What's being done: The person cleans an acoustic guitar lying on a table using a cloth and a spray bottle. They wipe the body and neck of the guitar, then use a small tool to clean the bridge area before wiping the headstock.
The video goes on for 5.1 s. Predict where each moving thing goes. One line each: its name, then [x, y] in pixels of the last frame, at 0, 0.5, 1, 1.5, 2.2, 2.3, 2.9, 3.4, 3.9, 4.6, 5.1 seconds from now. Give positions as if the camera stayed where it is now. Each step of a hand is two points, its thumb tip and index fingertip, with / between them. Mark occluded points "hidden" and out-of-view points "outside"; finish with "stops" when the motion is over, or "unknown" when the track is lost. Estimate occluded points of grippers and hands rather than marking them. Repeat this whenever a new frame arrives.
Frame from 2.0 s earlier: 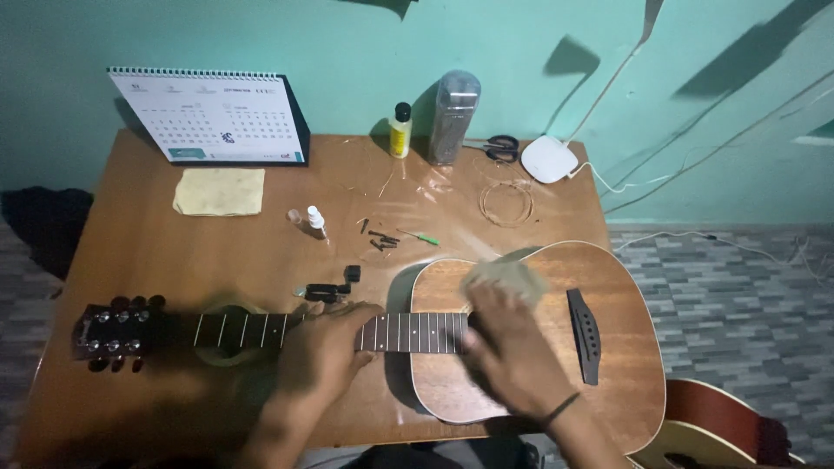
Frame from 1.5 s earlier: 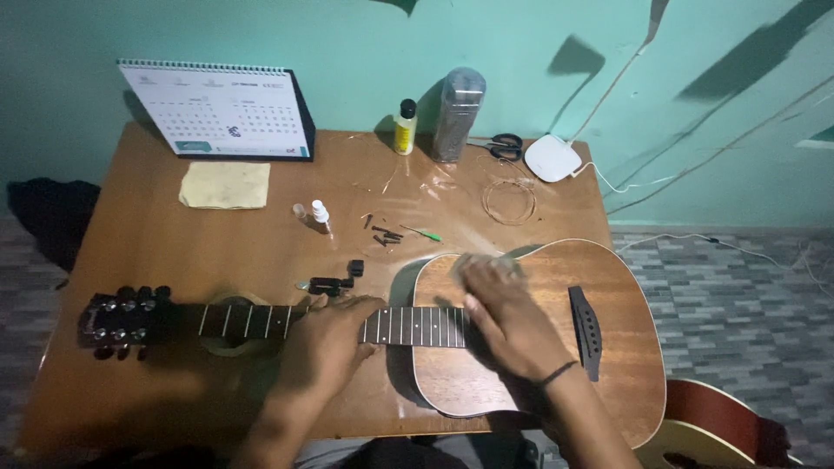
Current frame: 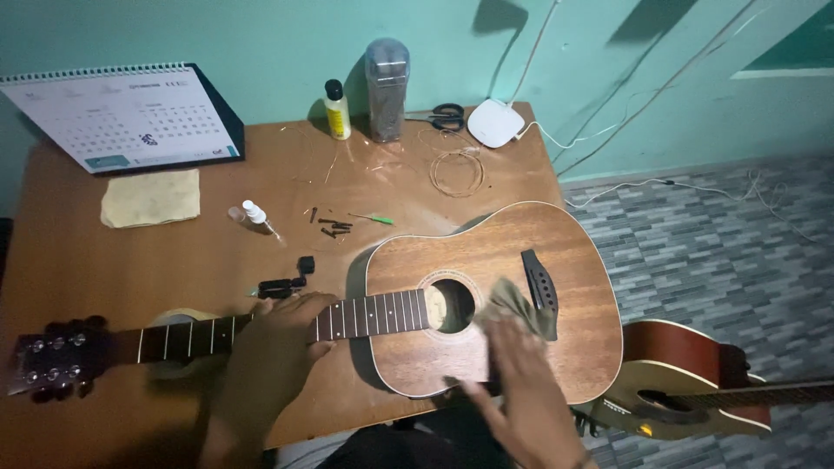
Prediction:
gray-green cleaning cloth: [513, 307] [523, 281] [544, 328] [537, 253] [532, 256] [528, 230] [481, 219] [376, 256] [539, 203] [581, 299] [579, 216]
left hand: [329, 353]/[337, 305] [344, 351]/[338, 302] [444, 384]/[439, 346] [475, 382]/[478, 313] [473, 387]/[482, 320] [472, 378]/[481, 323] [489, 380]/[496, 345] [485, 389]/[497, 365] [486, 373]/[498, 347] [466, 370]/[494, 335] [467, 374]/[491, 333]
right hand: [464, 381]/[490, 314] [478, 341]/[519, 276] [502, 393]/[546, 333] [495, 299]/[523, 248] [502, 309]/[523, 254] [502, 273]/[519, 226] [465, 264]/[476, 217] [372, 302]/[357, 265] [510, 243]/[522, 206] [555, 343]/[566, 291] [555, 248]/[558, 212]

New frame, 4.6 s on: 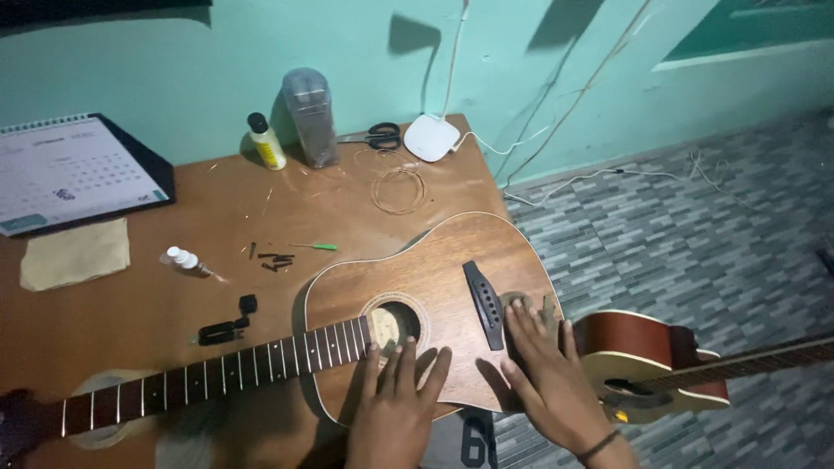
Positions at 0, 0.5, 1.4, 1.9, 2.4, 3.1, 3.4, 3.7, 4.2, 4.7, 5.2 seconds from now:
gray-green cleaning cloth: [524, 306] [512, 225] [502, 233] [436, 247] [503, 273] [568, 304] [573, 340] [571, 359] [473, 379] [536, 349] [561, 348]
left hand: [422, 392]/[444, 353] [425, 395]/[442, 351] [434, 414]/[442, 354] [426, 395]/[444, 370] [423, 387]/[429, 376] [432, 412]/[427, 354] [433, 409]/[427, 354] [429, 409]/[426, 357] [432, 410]/[424, 350] [438, 415]/[423, 350] [431, 413]/[422, 353]
right hand: [503, 353]/[510, 299] [491, 259]/[494, 222] [465, 280]/[479, 236] [428, 292]/[423, 252] [497, 313]/[499, 262] [520, 363]/[551, 308] [518, 404]/[548, 347] [515, 416]/[538, 357] [451, 439]/[456, 386] [506, 397]/[509, 357] [515, 386]/[515, 347]

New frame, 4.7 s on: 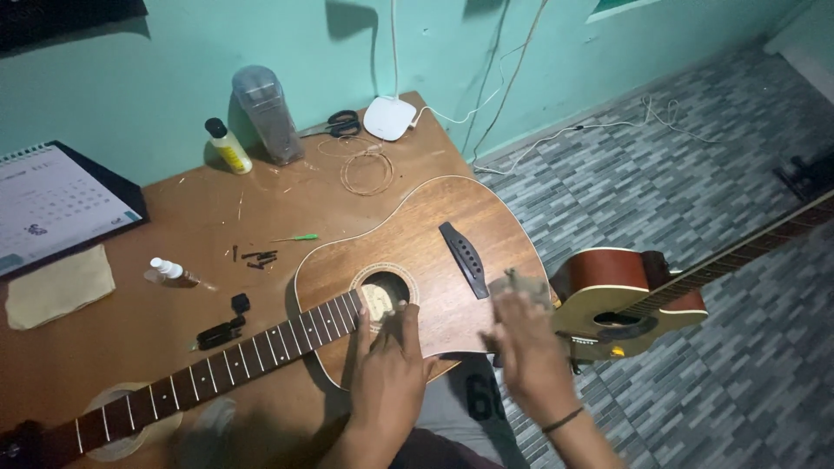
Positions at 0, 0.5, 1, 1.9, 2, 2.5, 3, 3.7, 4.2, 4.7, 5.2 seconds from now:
gray-green cleaning cloth: [519, 288] [540, 281] [530, 283] [491, 228] [475, 211] [508, 262] [451, 186] [430, 254] [466, 327] [440, 294] [365, 357]
left hand: [440, 366]/[414, 307] [434, 366]/[414, 310] [435, 366]/[418, 315] [438, 365]/[420, 312] [437, 364]/[421, 316] [438, 366]/[411, 306] [441, 362]/[414, 304] [436, 364]/[410, 309] [429, 354]/[413, 313] [367, 411]/[293, 313] [305, 368]/[271, 312]
right hand: [499, 337]/[496, 301] [504, 324]/[499, 289] [495, 336]/[502, 288] [485, 265]/[468, 234] [478, 245]/[455, 223] [501, 315]/[492, 269] [451, 221]/[439, 194] [430, 296]/[422, 254] [449, 383]/[441, 334] [429, 364]/[422, 309] [364, 436]/[346, 375]

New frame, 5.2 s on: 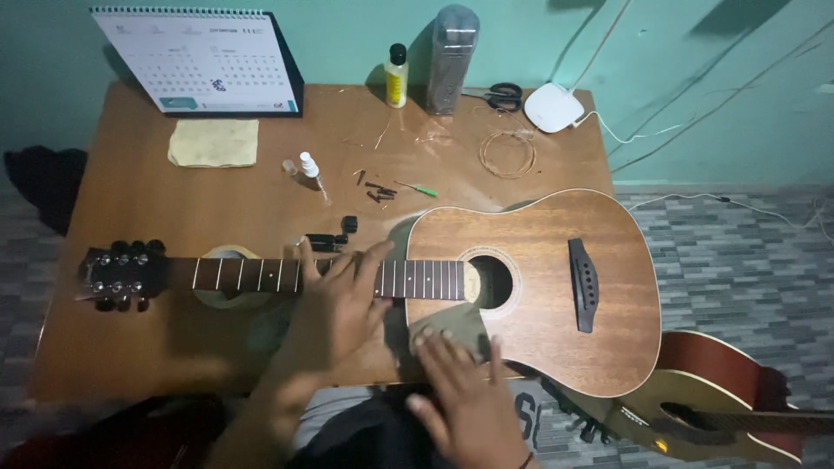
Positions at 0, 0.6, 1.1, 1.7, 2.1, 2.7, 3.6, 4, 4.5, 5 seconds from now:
gray-green cleaning cloth: [448, 330] [456, 318] [531, 287] [418, 227] [441, 224] [525, 216] [615, 307] [610, 241] [600, 268] [598, 267]
left hand: [390, 311]/[389, 248] [383, 308]/[389, 239] [370, 287]/[388, 270] [376, 296]/[397, 260] [380, 301]/[403, 259] [389, 311]/[404, 258] [498, 377]/[525, 296] [495, 373]/[524, 301] [491, 371]/[521, 304] [497, 362]/[518, 304]
right hand: [417, 399]/[426, 337] [435, 355]/[436, 307] [492, 337]/[518, 286] [412, 271]/[408, 235] [431, 269]/[428, 223] [500, 257]/[503, 212] [548, 364]/[586, 306] [549, 281]/[579, 231] [539, 316]/[580, 265] [544, 320]/[579, 267]

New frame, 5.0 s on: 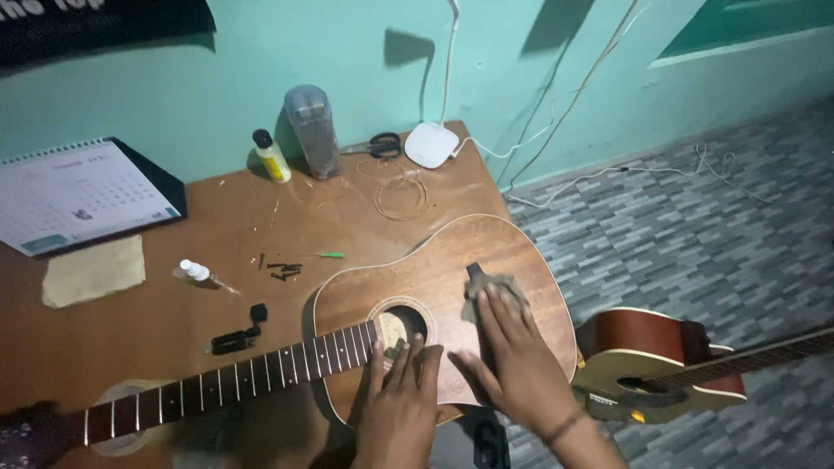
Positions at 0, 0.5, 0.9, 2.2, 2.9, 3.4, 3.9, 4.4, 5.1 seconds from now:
gray-green cleaning cloth: [493, 290] [478, 268] [455, 240] [522, 314] [512, 313] [506, 317] [522, 324] [513, 322] [504, 317]
left hand: [437, 407]/[435, 347] [429, 390]/[438, 349] [433, 394]/[440, 357] [440, 407]/[440, 359] [436, 398]/[437, 361] [437, 404]/[436, 361] [439, 408]/[438, 358] [443, 411]/[438, 360] [432, 394]/[436, 364]
right hand: [459, 356]/[478, 295] [449, 316]/[463, 259] [441, 294]/[441, 238] [496, 329]/[511, 329] [504, 326]/[514, 327] [497, 325]/[515, 329] [514, 332]/[526, 327] [498, 335]/[504, 325] [500, 328]/[516, 333]

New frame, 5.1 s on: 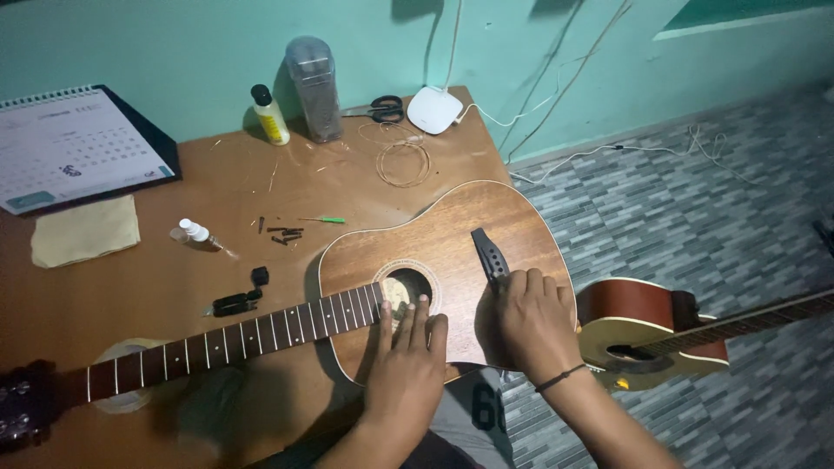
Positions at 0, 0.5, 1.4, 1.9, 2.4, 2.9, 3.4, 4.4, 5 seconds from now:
gray-green cleaning cloth: [506, 279] [514, 286] [514, 282] [483, 325] [506, 311] [464, 298] [460, 280] [423, 280] [398, 275]
thin black guitar saddle: hidden [507, 254] [474, 283] [453, 302] [463, 317] hidden hidden [451, 263] [421, 258]
left hand: [435, 351]/[438, 323] [432, 351]/[438, 320] [444, 366]/[442, 322] [459, 337]/[475, 305] [485, 337]/[479, 336] [488, 344]/[466, 353] [452, 338]/[455, 349] [430, 314]/[429, 327] [414, 309]/[412, 323]
right hand: [501, 289]/[517, 294] [527, 280]/[529, 294] [508, 288]/[513, 291] [485, 351]/[483, 349] [533, 302]/[526, 311] [469, 317]/[492, 316] [473, 279]/[506, 274] [434, 284]/[471, 272] [417, 282]/[454, 277]

